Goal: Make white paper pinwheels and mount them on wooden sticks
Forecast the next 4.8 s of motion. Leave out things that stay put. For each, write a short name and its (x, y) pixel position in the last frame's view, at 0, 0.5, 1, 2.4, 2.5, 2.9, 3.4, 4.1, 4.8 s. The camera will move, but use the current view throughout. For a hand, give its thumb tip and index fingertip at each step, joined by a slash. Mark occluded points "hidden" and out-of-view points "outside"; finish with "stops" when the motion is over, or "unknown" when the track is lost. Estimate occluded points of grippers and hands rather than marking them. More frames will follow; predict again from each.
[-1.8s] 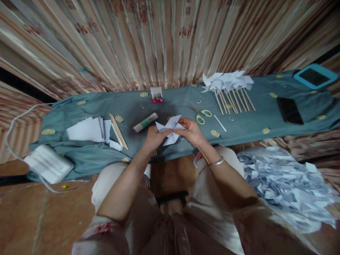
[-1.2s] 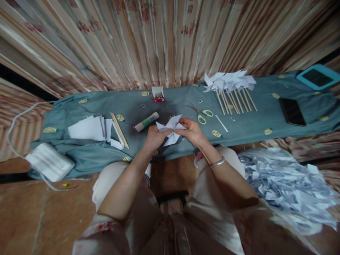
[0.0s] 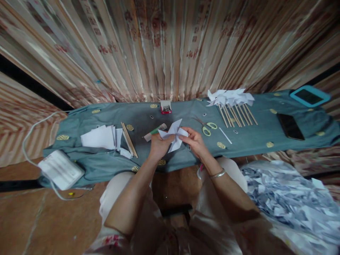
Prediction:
white paper pinwheel: (175, 135) (177, 134) (173, 131) (171, 130) (171, 129) (168, 128) (166, 128) (173, 130) (181, 134)
left hand: (175, 135)/(173, 139) (176, 135)/(174, 138) (173, 132)/(171, 133) (171, 130)/(169, 132) (170, 130)/(169, 132) (167, 128)/(164, 130) (166, 129)/(165, 130) (173, 131)/(170, 134) (180, 134)/(177, 139)
right hand: (178, 137)/(178, 130) (182, 134)/(182, 129) (182, 121)/(182, 122) (165, 107)/(164, 110) (165, 107)/(164, 109) (178, 125)/(178, 126) (183, 142)/(181, 143) (182, 142)/(179, 145) (185, 137)/(184, 138)

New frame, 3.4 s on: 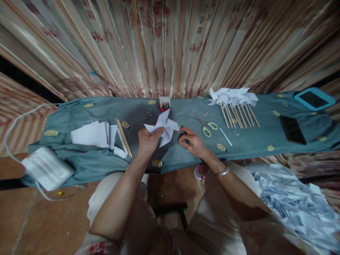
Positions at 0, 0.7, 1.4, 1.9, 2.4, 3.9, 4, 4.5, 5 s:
white paper pinwheel: (164, 127) (171, 130) (180, 135) stops
left hand: (164, 129)/(162, 129) (171, 131)/(168, 134) (179, 135)/(175, 140) (182, 136)/(177, 139) stops

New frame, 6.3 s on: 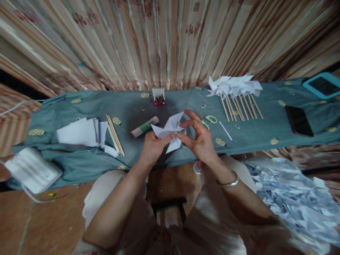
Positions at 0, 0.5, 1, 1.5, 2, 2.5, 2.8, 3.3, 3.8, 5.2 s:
right hand: (176, 135)/(180, 129) (178, 134)/(177, 130) (177, 135)/(176, 131) (175, 136)/(176, 132) (176, 134)/(178, 133) (174, 134)/(176, 133) (173, 136)/(174, 133) (169, 137)/(172, 134) stops

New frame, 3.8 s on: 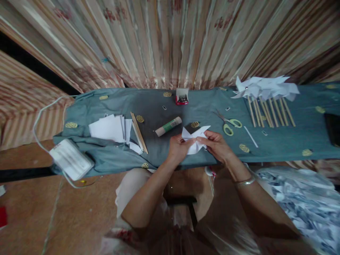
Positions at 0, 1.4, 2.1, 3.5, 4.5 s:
white paper pinwheel: (195, 138) (196, 136) (196, 137) (199, 134) (199, 132)
left hand: (199, 139)/(194, 141) (198, 138)/(193, 141) (198, 139)/(195, 140) (202, 134)/(196, 135) (201, 132)/(195, 133)
right hand: (197, 140)/(197, 137) (197, 138)/(196, 135) (197, 139)/(196, 135) (201, 139)/(201, 137) (211, 131)/(209, 131)

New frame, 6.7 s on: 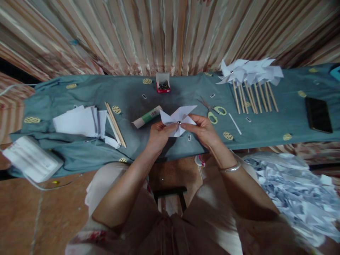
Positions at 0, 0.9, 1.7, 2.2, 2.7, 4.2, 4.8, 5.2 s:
right hand: (181, 126)/(181, 123) (184, 123)/(192, 122) (181, 126)/(184, 127) (181, 127)/(184, 129) (179, 126)/(183, 127) stops

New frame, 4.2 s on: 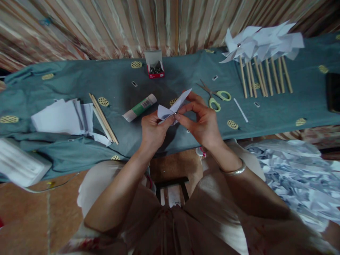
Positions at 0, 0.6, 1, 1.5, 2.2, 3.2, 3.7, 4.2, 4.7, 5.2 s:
white paper pinwheel: (174, 111) (172, 111) (171, 110) (167, 107) (169, 107) (171, 108) (172, 109) (161, 104) (163, 105) (174, 110)
small metal thumbtack: (176, 113) (175, 114) (175, 113) (178, 113) (177, 114) (177, 114) (177, 114) (188, 107) hidden hidden
left hand: (176, 115)/(174, 117) (176, 114)/(173, 113) (174, 113)/(171, 111) (171, 110)/(167, 108) (172, 110)/(168, 108) (176, 110)/(172, 111) (176, 111)/(172, 110) (167, 104)/(162, 104) (166, 104)/(163, 104) (177, 111)/(174, 112)
right hand: (176, 116)/(179, 115) (176, 117)/(179, 117) (175, 118)/(178, 117) (179, 116)/(181, 117) (179, 118)/(178, 119) (181, 118)/(179, 121) (181, 117)/(179, 120) (192, 111)/(189, 112) (183, 113)/(179, 114) (180, 108)/(179, 110)

